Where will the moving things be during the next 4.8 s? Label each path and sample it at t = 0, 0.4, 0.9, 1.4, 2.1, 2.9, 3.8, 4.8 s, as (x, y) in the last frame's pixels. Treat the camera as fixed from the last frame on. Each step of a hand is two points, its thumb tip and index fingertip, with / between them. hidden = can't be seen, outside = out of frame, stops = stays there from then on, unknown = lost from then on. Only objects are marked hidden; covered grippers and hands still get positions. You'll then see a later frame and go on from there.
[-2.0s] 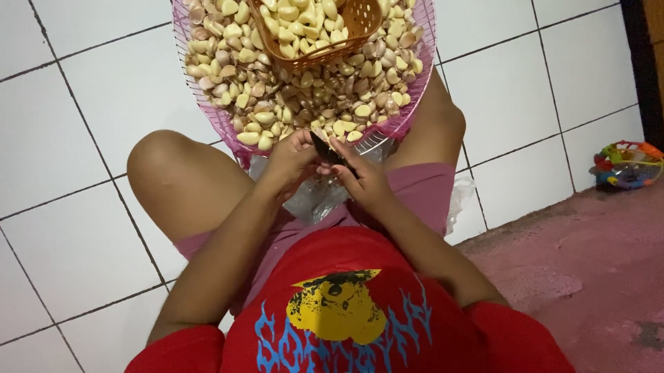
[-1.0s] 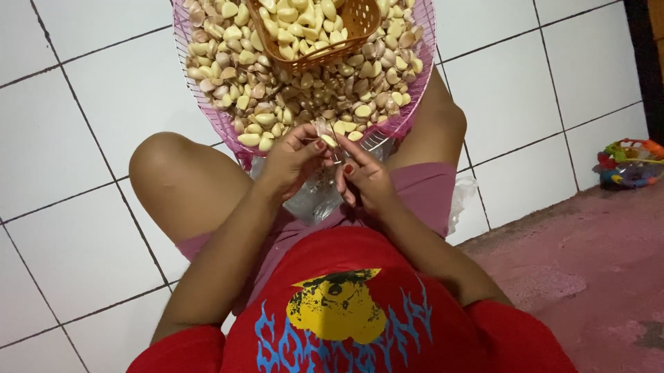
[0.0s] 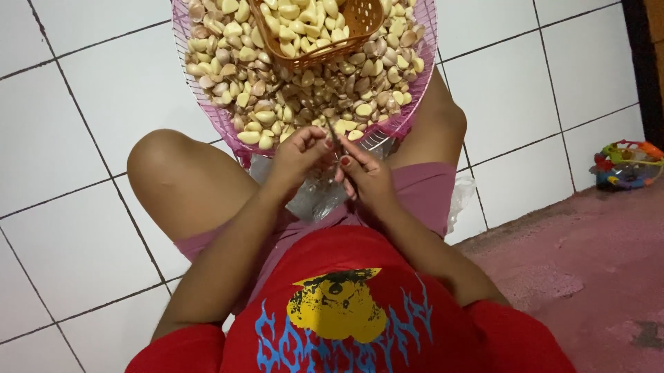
small dark paring knife: (339, 148) (362, 148) (342, 151) (348, 150) (352, 151) (340, 175) (350, 164) (329, 165)
left hand: (328, 141)/(324, 137) (332, 146)/(329, 137) (330, 146)/(326, 139) (322, 141)/(321, 134) (327, 158)/(335, 146) (281, 119)/(282, 115) (326, 128)/(326, 126) (318, 145)/(323, 140)
right hand: (347, 159)/(344, 137) (367, 156)/(362, 134) (348, 164)/(343, 137) (354, 157)/(348, 137) (362, 157)/(352, 134) (351, 183)/(339, 165) (359, 176)/(351, 152) (337, 177)/(332, 149)

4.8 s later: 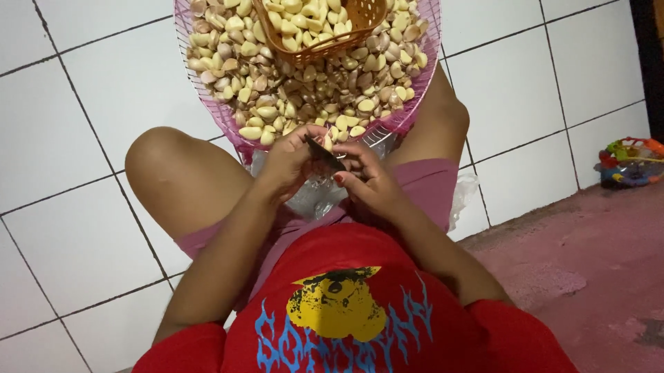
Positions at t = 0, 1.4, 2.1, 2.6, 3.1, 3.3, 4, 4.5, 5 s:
small dark paring knife: (332, 161) (352, 150) (336, 152) (344, 153) (351, 150) (350, 153) (338, 155) stops
garlic clove: (327, 142) (335, 143) (332, 139) (330, 137) (334, 135) (326, 129) (327, 126) (329, 132) (319, 144)
left hand: (322, 140)/(326, 136) (343, 148)/(336, 125) (327, 144)/(333, 129) (327, 144)/(330, 130) (331, 144)/(333, 133) (323, 138)/(323, 120) (327, 138)/(321, 107) (326, 135)/(325, 121) (330, 147)/(322, 137)
right hand: (340, 173)/(335, 145) (360, 152)/(352, 130) (348, 163)/(342, 136) (353, 155)/(346, 132) (358, 154)/(351, 129) (356, 158)/(349, 133) (347, 161)/(336, 141) (351, 164)/(346, 136) (343, 163)/(339, 135)

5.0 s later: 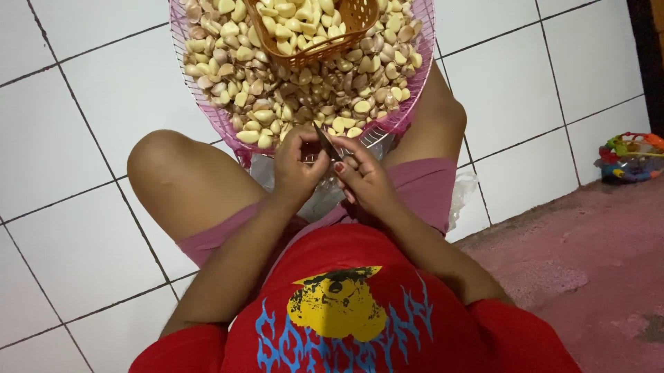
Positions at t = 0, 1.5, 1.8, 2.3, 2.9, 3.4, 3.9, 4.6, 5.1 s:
small dark paring knife: (334, 154) (337, 154) (338, 151) (352, 148) (359, 149) (356, 147) (338, 194) stops
garlic clove: (314, 146) (315, 144) (320, 145) (329, 137) (325, 135) (333, 139) (267, 98) hidden hidden
left hand: (325, 149)/(317, 139) (326, 150)/(332, 136) (329, 148)/(324, 139) (322, 136)/(328, 126) (319, 138)/(322, 129) (326, 145)/(329, 135) (265, 108)/(262, 100) (308, 132)/(304, 124) (296, 123)/(290, 122)
right hand: (339, 165)/(334, 137) (346, 167)/(343, 137) (349, 161)/(344, 142) (359, 152)/(351, 136) (364, 156)/(357, 137) (363, 155)/(354, 133) (341, 201)/(330, 188) stops

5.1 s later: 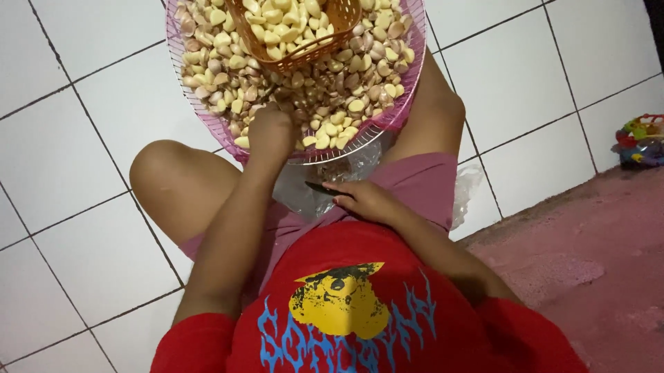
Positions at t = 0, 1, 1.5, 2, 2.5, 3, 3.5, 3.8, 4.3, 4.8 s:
small dark paring knife: (332, 192) (337, 168) (351, 156) (339, 158) (343, 160) (341, 161) (337, 161) (342, 158) (342, 150) (377, 150)
garlic clove: hidden hidden (316, 142) (324, 140) (325, 141) (328, 141) (331, 140) (333, 140) (326, 143) (340, 149)
left hand: (294, 124)/(288, 123) (311, 128)/(304, 118) (317, 147)/(314, 139) (320, 143)/(321, 136) (323, 146)/(324, 136) (323, 149)/(327, 141) (323, 150)/(328, 142) (325, 142)/(331, 131) (325, 145)/(329, 138) (337, 163)/(337, 161)
right hand: (335, 201)/(325, 189) (353, 181)/(338, 162) (361, 171)/(352, 148) (351, 171)/(343, 153) (348, 170)/(348, 159) (347, 171)/(349, 167) (348, 170)/(345, 161) (348, 168)/(347, 138) (350, 162)/(345, 137) (380, 159)/(377, 136)

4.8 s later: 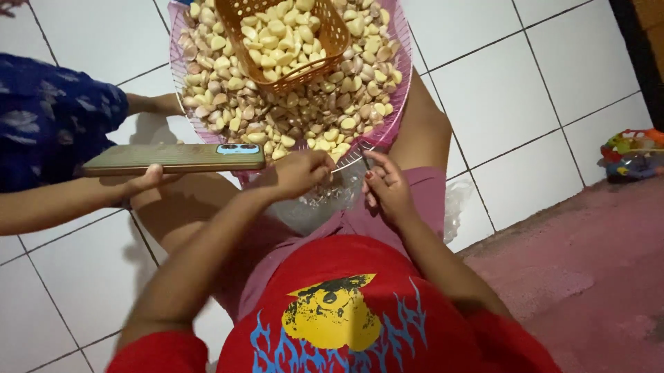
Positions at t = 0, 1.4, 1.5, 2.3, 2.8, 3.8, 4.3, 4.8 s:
small dark paring knife: (366, 166) (348, 182) (348, 179) (322, 180) (322, 174) (349, 171) (341, 176) (351, 174)
garlic clove: (331, 166) (167, 198) (157, 200) (312, 163) (310, 165) (231, 210) hidden hidden
left hand: (328, 179)/(329, 177) (85, 241)/(74, 239) (155, 199)/(166, 198) (309, 163)/(311, 161) (312, 170)/(310, 168) (142, 279)/(136, 251) unknown
right hand: (369, 174)/(366, 153) (355, 190)/(351, 169) (354, 188)/(350, 168) (329, 184)/(324, 157) (328, 184)/(324, 161) (355, 181)/(354, 147) (347, 187)/(342, 156) (356, 184)/(353, 155)

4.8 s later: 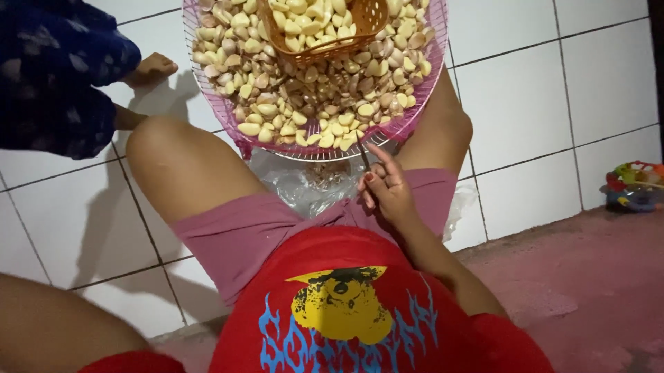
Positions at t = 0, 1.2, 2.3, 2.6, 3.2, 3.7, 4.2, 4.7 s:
small dark paring knife: (366, 164) (339, 178) (342, 175) (334, 178) (325, 191) (323, 186) (332, 185) (330, 184)
garlic clove: hidden (333, 163) (343, 166) (336, 170) (313, 176) (311, 171) (319, 172) (316, 169)
left hand: (21, 113)/(22, 105) (330, 169)/(327, 167) (336, 173)/(329, 167) (330, 179)/(326, 172) (305, 181)/(308, 167) (311, 178)/(311, 165) (321, 179)/(322, 166) (319, 179)/(321, 168)
right hand: (370, 175)/(371, 145) (347, 191)/(347, 163) (349, 187)/(352, 162) (341, 192)/(344, 169) (327, 202)/(322, 167) (325, 201)/(317, 169) (337, 198)/(330, 169) (336, 198)/(328, 169)

